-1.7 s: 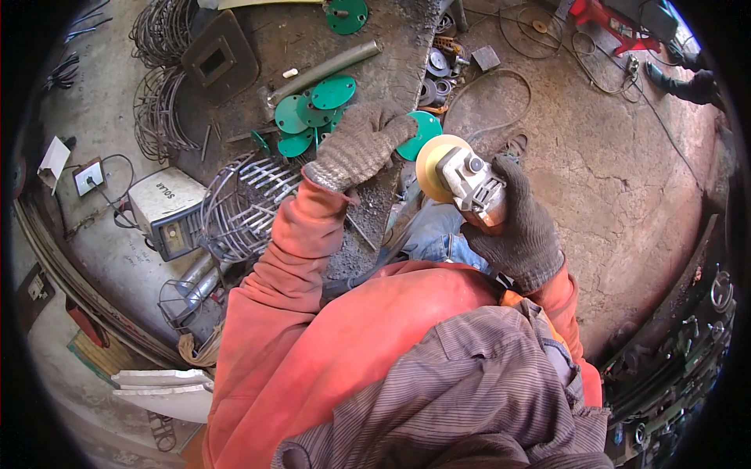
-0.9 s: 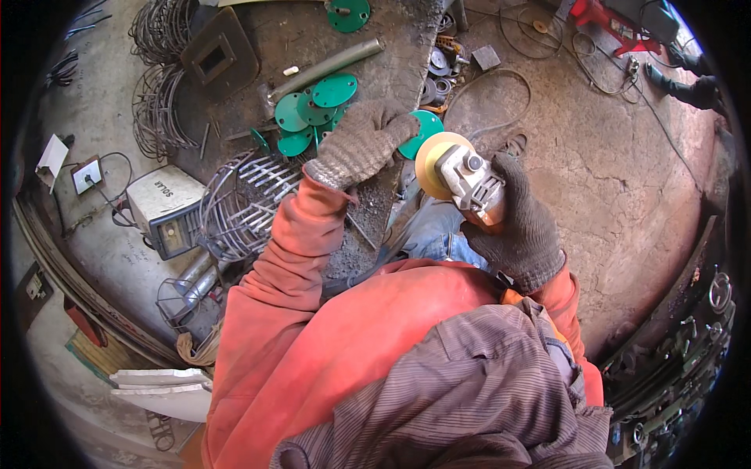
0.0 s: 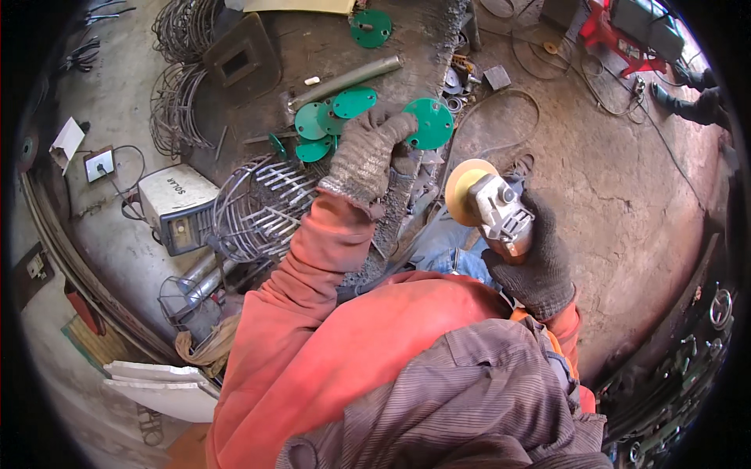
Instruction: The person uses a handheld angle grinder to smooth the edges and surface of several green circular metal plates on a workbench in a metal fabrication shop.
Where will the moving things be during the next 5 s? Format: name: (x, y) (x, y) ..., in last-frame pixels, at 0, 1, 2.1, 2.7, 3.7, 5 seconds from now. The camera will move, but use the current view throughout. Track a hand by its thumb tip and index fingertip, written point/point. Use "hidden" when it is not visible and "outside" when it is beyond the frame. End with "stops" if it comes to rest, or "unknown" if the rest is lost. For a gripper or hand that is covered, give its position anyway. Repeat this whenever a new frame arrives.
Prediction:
angle grinder with yellow disc: (494, 208) (470, 199) (472, 196) (523, 213) (483, 203) (478, 205)
green round metal plate: (427, 123) (437, 136) (438, 137) (422, 132) (426, 174) (425, 177)
left hand: (408, 118)/(410, 119) (423, 133)/(420, 140) (422, 132)/(419, 144) (401, 140)/(400, 122) (423, 156)/(426, 149) (426, 161)/(429, 151)
right hand: (490, 254)/(526, 196) (476, 250)/(500, 180) (477, 247)/(501, 178) (510, 257)/(550, 204) (485, 250)/(512, 187) (482, 255)/(507, 191)

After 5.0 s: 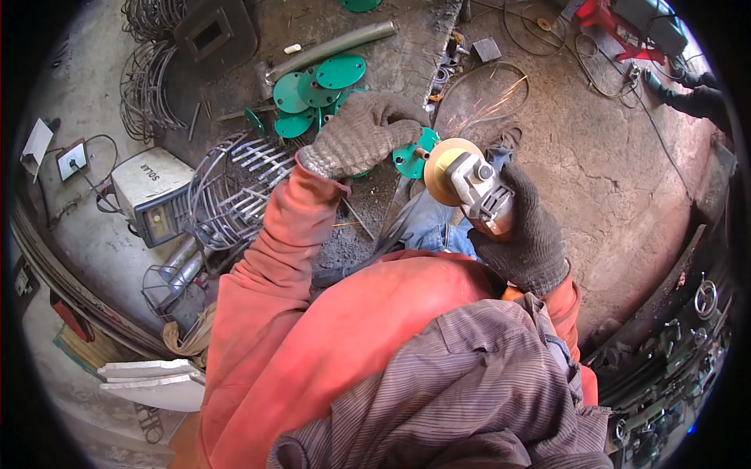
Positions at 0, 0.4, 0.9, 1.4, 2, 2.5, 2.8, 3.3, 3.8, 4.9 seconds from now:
angle grinder with yellow disc: (473, 184) (471, 183) (471, 183) (472, 184) (473, 188) (471, 185) (470, 182) (488, 194) (464, 185) (456, 174)
green round metal plate: (415, 152) (414, 153) (413, 154) (413, 154) (415, 153) (414, 153) (414, 155) (420, 110) (420, 115) (418, 117)
left hand: (418, 135)/(420, 125) (419, 133)/(424, 125) (418, 133)/(426, 124) (416, 133)/(424, 124) (419, 132)/(427, 123) (418, 132)/(426, 125) (418, 136)/(422, 126) (414, 108)/(412, 112) stops
right hand: (477, 236)/(505, 170) (474, 233)/(501, 169) (474, 231)/(502, 169) (477, 233)/(503, 168) (478, 238)/(505, 172) (476, 235)/(503, 171) (477, 233)/(504, 168) (486, 244)/(521, 181) (468, 237)/(495, 164) (465, 226)/(490, 156)

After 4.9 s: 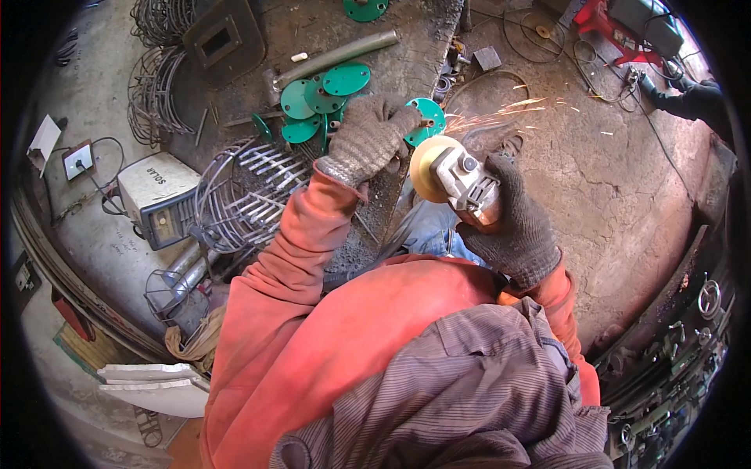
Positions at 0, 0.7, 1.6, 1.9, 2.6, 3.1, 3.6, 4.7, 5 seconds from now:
angle grinder with yellow disc: (459, 178) (462, 178) (487, 194) (479, 197) (482, 200) (467, 193) (465, 187) (462, 183) (489, 182)
green round metal plate: (422, 122) (424, 123) (387, 1) stops
green round metal plate: (366, 175) (366, 175) (366, 175) (363, 134) (409, 148) (412, 149) (411, 150) (413, 150) (397, 127)
left hand: (420, 114)/(416, 125) (420, 116)/(414, 127) (357, 146)/(346, 134) (362, 142)/(352, 131) (406, 142)/(411, 122) (409, 138)/(413, 121) (412, 140)/(418, 120) (413, 139)/(419, 123) (398, 130)/(397, 106)
right hand: (468, 229)/(492, 160) (470, 231)/(494, 161) (487, 236)/(515, 176) (479, 244)/(508, 182) (482, 246)/(509, 185) (472, 237)/(494, 175) (472, 236)/(494, 169) (472, 231)/(489, 164) (486, 231)/(516, 167)

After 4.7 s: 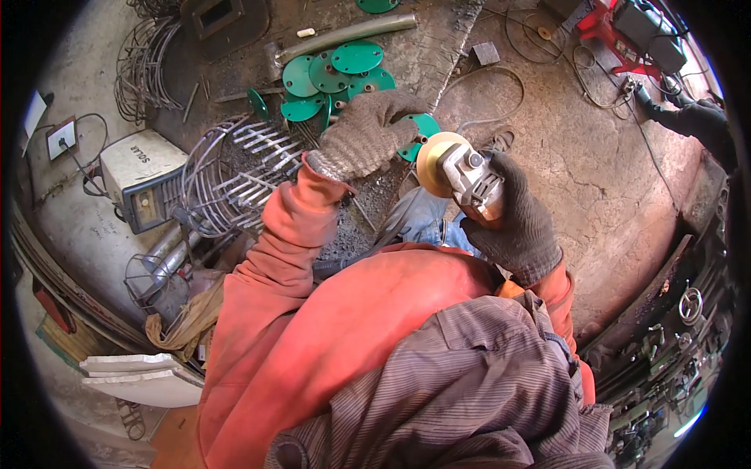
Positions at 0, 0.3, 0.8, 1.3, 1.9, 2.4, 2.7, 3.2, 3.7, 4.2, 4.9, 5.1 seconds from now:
angle grinder with yellow disc: (465, 174) (492, 175) (479, 180) (459, 180) (454, 183) (454, 181) (452, 185) (452, 183) (454, 183) (455, 176) stops
green round metal plate: (417, 137) (404, 112) (412, 109) (419, 121) stops
left hand: (418, 126)/(423, 111) (404, 115)/(403, 91) (403, 103)/(399, 94) (408, 114)/(400, 114) stops
right hand: (472, 222)/(493, 156) (486, 223)/(520, 161) (476, 231)/(510, 167) (463, 231)/(491, 161) (459, 235)/(487, 164) (460, 234)/(486, 161) (458, 238)/(484, 165) (459, 233)/(484, 163) (461, 233)/(486, 163) stops

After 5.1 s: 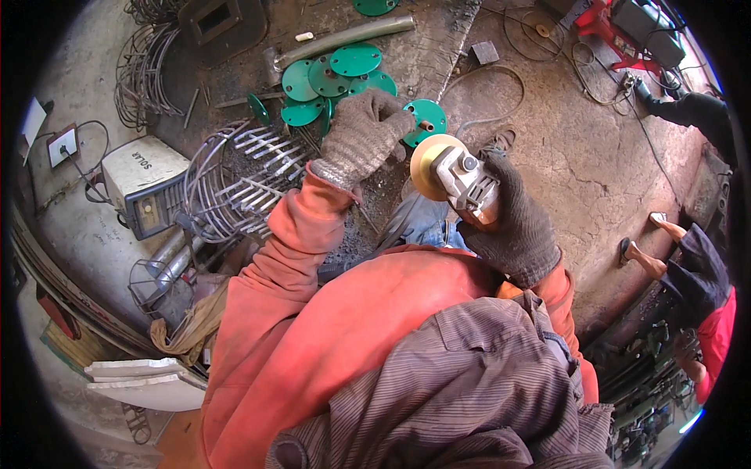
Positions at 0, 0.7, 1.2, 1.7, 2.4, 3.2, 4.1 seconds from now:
angle grinder with yellow disc: (459, 177) (519, 191) (479, 191) (463, 178) (486, 176) (462, 193) (458, 185)
green round metal plate: (422, 123) (424, 121) (416, 125) (418, 124) (419, 120) (408, 140) (411, 142)
left hand: (411, 117)/(402, 117) (402, 120)/(408, 107) (405, 119)/(397, 126) (405, 118)/(394, 122) (401, 118)/(397, 123) (405, 128)/(403, 117) (407, 132)/(408, 118)
right hand: (465, 229)/(488, 160) (507, 236)/(546, 182) (481, 240)/(510, 177) (470, 228)/(493, 160) (483, 228)/(515, 165) (466, 239)/(495, 175) (465, 234)/(488, 167)

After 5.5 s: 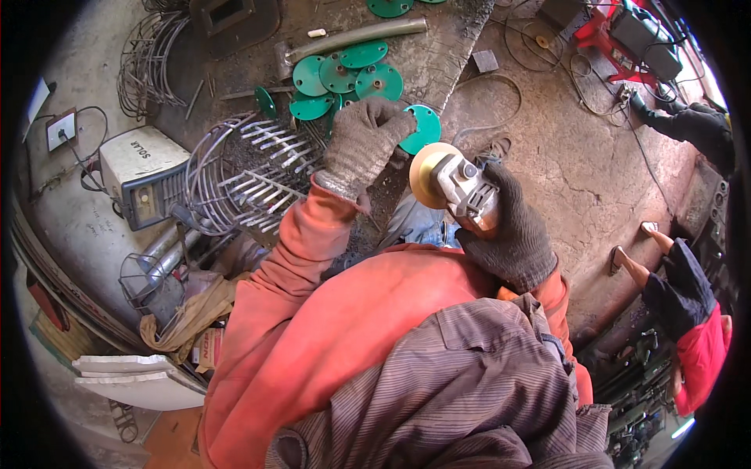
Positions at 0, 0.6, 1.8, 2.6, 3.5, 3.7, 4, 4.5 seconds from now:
angle grinder with yellow disc: (459, 185) (483, 180) (500, 187) (464, 185) (464, 177) (464, 179) (475, 176) (461, 192)
green round metal plate: (418, 129) (422, 124) outside outside outside outside outside hidden
green round metal plate: (379, 83) (379, 83) (407, 120) (414, 149) (414, 149) (415, 150) (414, 132) (406, 138)
left hand: (412, 123)/(403, 122) (412, 107)/(408, 106) (416, 134)/(406, 125) (416, 127)/(409, 125) (419, 128)/(415, 123) (419, 128)/(416, 123) (411, 122)/(409, 115) (416, 125)/(414, 118)
right hand: (462, 234)/(489, 169) (478, 230)/(510, 166) (492, 234)/(529, 180) (467, 235)/(494, 170) (465, 230)/(493, 162) (466, 229)/(494, 161) (472, 227)/(504, 166) (463, 238)/(491, 173)

